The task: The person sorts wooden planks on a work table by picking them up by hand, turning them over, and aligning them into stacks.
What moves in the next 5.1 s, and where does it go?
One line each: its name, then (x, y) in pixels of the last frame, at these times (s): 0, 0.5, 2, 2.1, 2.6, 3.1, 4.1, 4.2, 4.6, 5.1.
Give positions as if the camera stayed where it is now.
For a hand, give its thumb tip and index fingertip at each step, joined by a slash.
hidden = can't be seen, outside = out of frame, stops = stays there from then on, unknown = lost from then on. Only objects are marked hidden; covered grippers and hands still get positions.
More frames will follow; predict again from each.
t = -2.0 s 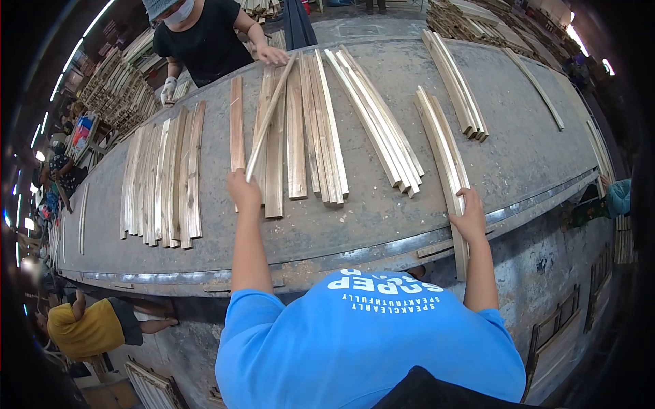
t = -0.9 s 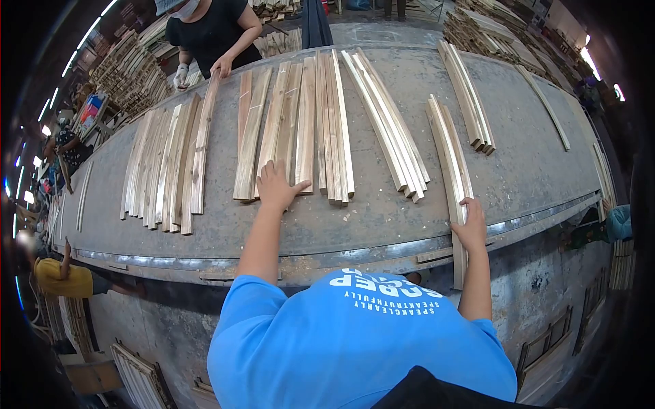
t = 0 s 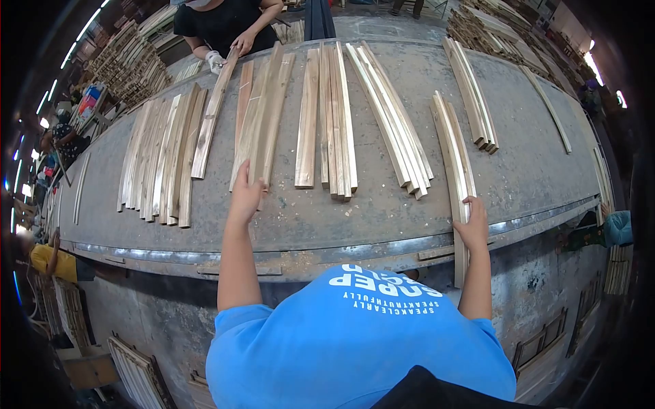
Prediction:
bundle of pale and reddish wooden planks: (246, 123) (246, 123) (258, 117) (260, 115) (235, 125) (245, 126) (243, 136) stops
bundle of long pale wooden planks: (455, 169) (455, 169) (455, 169) (455, 169) (455, 169) (455, 169) (459, 178) (458, 178) (461, 153) (462, 154)
tan wooden plank: (262, 118) (240, 134) hidden hidden hidden hidden hidden hidden hidden hidden
pale pinkish wooden plank: (307, 119) (307, 115) (264, 115) (265, 113) hidden hidden hidden hidden hidden hidden
light brown wooden plank: (274, 123) (276, 120) (276, 120) (276, 120) (276, 120) (276, 120) (284, 136) (289, 134) (427, 171) (488, 170)
left hand: (261, 177)/(255, 160) (314, 178)/(299, 155) (266, 159)/(249, 160) (263, 161)/(246, 157) (229, 190)/(209, 181) (253, 174)/(229, 169) (283, 179)/(283, 167) (290, 193)/(287, 174) (422, 206)/(416, 192) (480, 220)/(471, 204)
right hand: (459, 223)/(467, 202) (459, 223)/(468, 201) (459, 224)/(469, 202) (459, 225)/(469, 203) (459, 225)/(468, 204) (458, 224)/(467, 202) (460, 232)/(476, 209) (460, 228)/(475, 208) (463, 188)/(476, 176) (471, 176)/(483, 157)

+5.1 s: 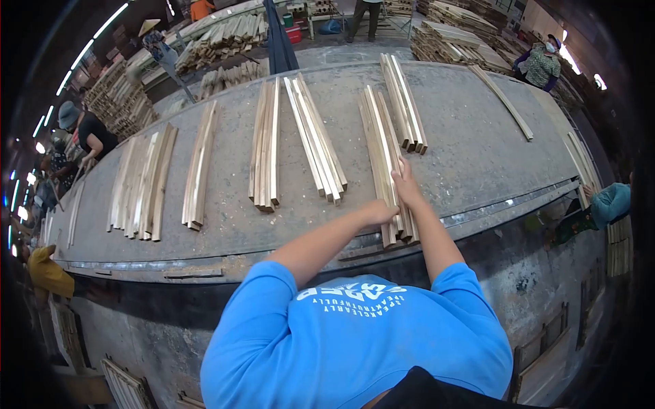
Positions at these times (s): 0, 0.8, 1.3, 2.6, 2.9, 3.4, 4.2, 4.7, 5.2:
bundle of long pale wooden planks: (386, 158) (368, 116) stops
brown wooden plank with chalk mark: (163, 184) (163, 184) (163, 184) (164, 183) (163, 207) (151, 203) (157, 172) (174, 177) (168, 178)
left hand: (394, 215)/(388, 203) (291, 342)/(287, 336) (259, 341)/(258, 336) (160, 234)/(151, 227) (153, 246)/(157, 236) (142, 273)/(149, 257) (148, 258)/(134, 246) (138, 267)/(144, 257) (142, 260)/(147, 255)
right hand: (387, 176)/(401, 157) (360, 136)/(372, 113) (243, 185)/(243, 168) (200, 254)/(191, 250) (187, 243)/(178, 241) (143, 222)/(148, 206) (133, 232)/(137, 216) (134, 215)/(136, 211) (124, 219)/(137, 217)

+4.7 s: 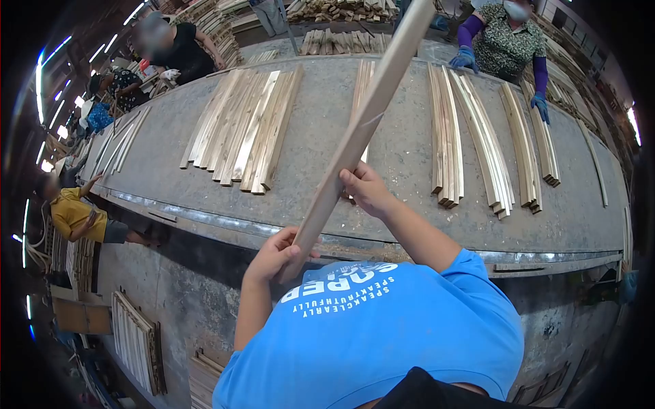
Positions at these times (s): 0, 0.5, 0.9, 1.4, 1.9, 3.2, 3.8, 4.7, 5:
bundle of pale and reddish wooden planks: (362, 97) (362, 97) (362, 97) (362, 97) (362, 97) (362, 97) (362, 97) (356, 121) (355, 119)
brown wooden plank with chalk mark: (360, 133) (341, 129) (327, 142) (323, 142) (322, 144) (326, 144) (322, 144) (352, 128) (357, 131)
left hand: (300, 247)/(305, 230) (292, 232)/(296, 224) (319, 253)/(297, 219) (314, 241)/(297, 214) (309, 238)/(288, 213) (298, 235)/(283, 207) (304, 232)/(285, 208) (346, 152)/(343, 156) (358, 178)/(361, 173)
right hand: (343, 172)/(322, 162) (316, 171)/(321, 172) (319, 164)/(327, 176) (312, 194)/(325, 185) (315, 179)/(329, 180) (320, 173)/(323, 175) (337, 149)/(331, 160) (367, 156)/(380, 144) (354, 166)/(377, 137)

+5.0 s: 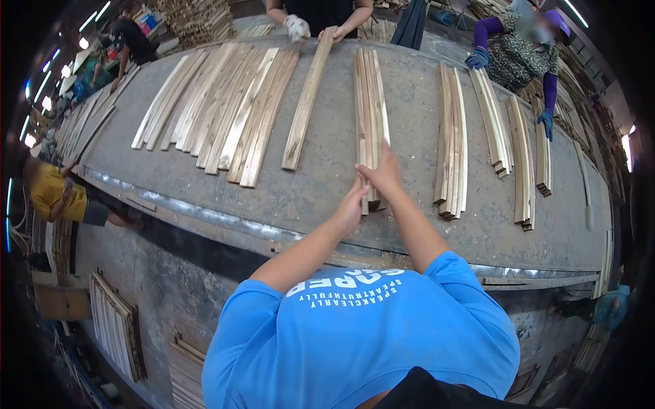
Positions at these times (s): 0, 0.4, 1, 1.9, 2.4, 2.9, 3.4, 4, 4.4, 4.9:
bundle of pale and reddish wooden planks: (372, 123) (351, 146) (357, 167) (374, 198) (358, 214) (367, 190) (369, 174) (366, 165) (364, 170) (367, 155)
brown wooden plank with chalk mark: (362, 128) (357, 154) (360, 179) (370, 199) (358, 212) (372, 190) (373, 177) (368, 169) (355, 173) (324, 155)
left hand: (365, 184)/(366, 177) (368, 216)/(365, 204) (354, 247)/(349, 203) (352, 292)/(353, 211) (344, 293)/(343, 211) (362, 257)/(361, 209) (386, 252)/(366, 197) (376, 260)/(363, 213) (357, 257)/(348, 212) (316, 213)/(302, 174)
right hand: (359, 169)/(386, 139) (367, 194)/(387, 157) (362, 230)/(386, 203) (367, 276)/(425, 209) (360, 273)/(406, 207) (370, 245)/(400, 209) (375, 224)/(406, 187) (373, 205)/(402, 177) (368, 209)/(396, 180) (364, 212)/(383, 172)

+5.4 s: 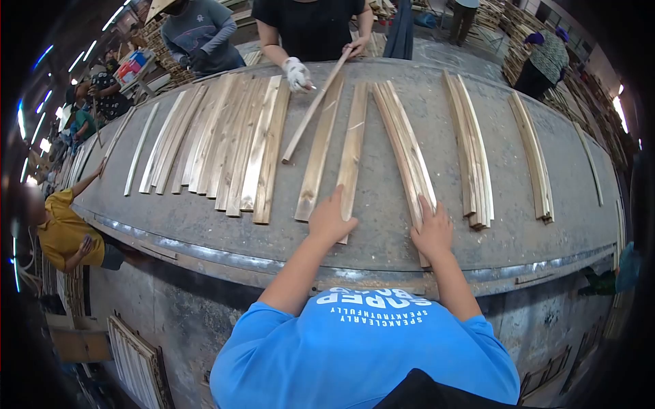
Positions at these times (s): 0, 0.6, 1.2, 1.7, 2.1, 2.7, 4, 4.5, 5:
bundle of pale and reddish wooden planks: (406, 158) (404, 151) (411, 158) (410, 155) (410, 154) (410, 156) (401, 151) (405, 144) (425, 127)
brown wooden plank with chalk mark: (351, 155) (348, 146) (345, 127) (346, 123) (346, 123) (346, 123) (392, 157) hidden hidden
chalk-marked wooden plank with dark knot: (318, 148) (319, 151) (323, 138) (324, 135) (324, 135) (324, 135) (324, 135) (323, 139) (321, 144)
left hand: (351, 219)/(337, 183) (347, 201)/(339, 171) (348, 163)/(340, 148) (348, 159)/(340, 144) (348, 156)/(340, 141) (349, 159)/(341, 147) (401, 205)/(400, 205) (319, 199)/(315, 188) (318, 213)/(301, 190)
right hand: (416, 232)/(423, 197) (419, 232)/(428, 208) (425, 239)/(435, 214) (425, 241)/(438, 212) (425, 242)/(440, 212) (426, 242)/(439, 211) (412, 219)/(430, 188) (418, 211)/(434, 181) (418, 184)/(435, 158)

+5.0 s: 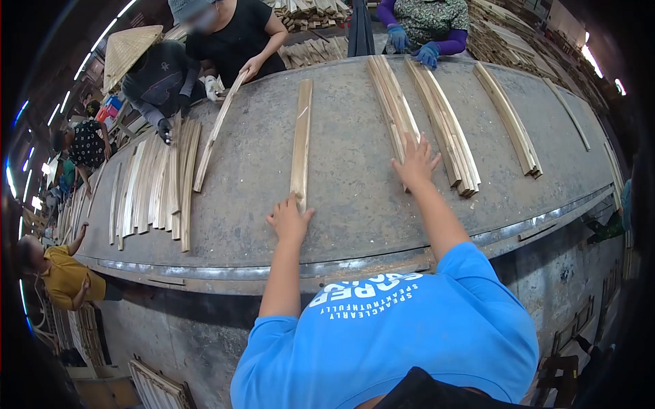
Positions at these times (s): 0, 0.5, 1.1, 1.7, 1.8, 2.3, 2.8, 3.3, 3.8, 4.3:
chalk-marked wooden plank with dark knot: (301, 148) (338, 178) (366, 190) (357, 193) (357, 193) (360, 192) (368, 187) (369, 184) (371, 179) (370, 176)
pale knotty wooden plank: (217, 129) (217, 129) (286, 158) (288, 220) (278, 223) (281, 230) (299, 210) (288, 205) (233, 174) (225, 170)
left hand: (309, 212)/(290, 193) (352, 246)/(337, 226) (303, 215)/(285, 202) (290, 270)/(302, 257) (279, 276)/(300, 258) (270, 285)/(293, 258) (320, 280)/(293, 264) (313, 274)/(301, 268) (249, 219)/(236, 216) (271, 202)/(249, 195)
right hand: (398, 164)/(409, 136) (347, 229)/(356, 206) (392, 242)/(377, 234) (376, 248)/(371, 232) (374, 248)/(369, 232) (379, 244)/(372, 231) (394, 234)/(386, 224) (398, 233)/(389, 223) (407, 228)/(397, 220) (404, 232)/(397, 217)

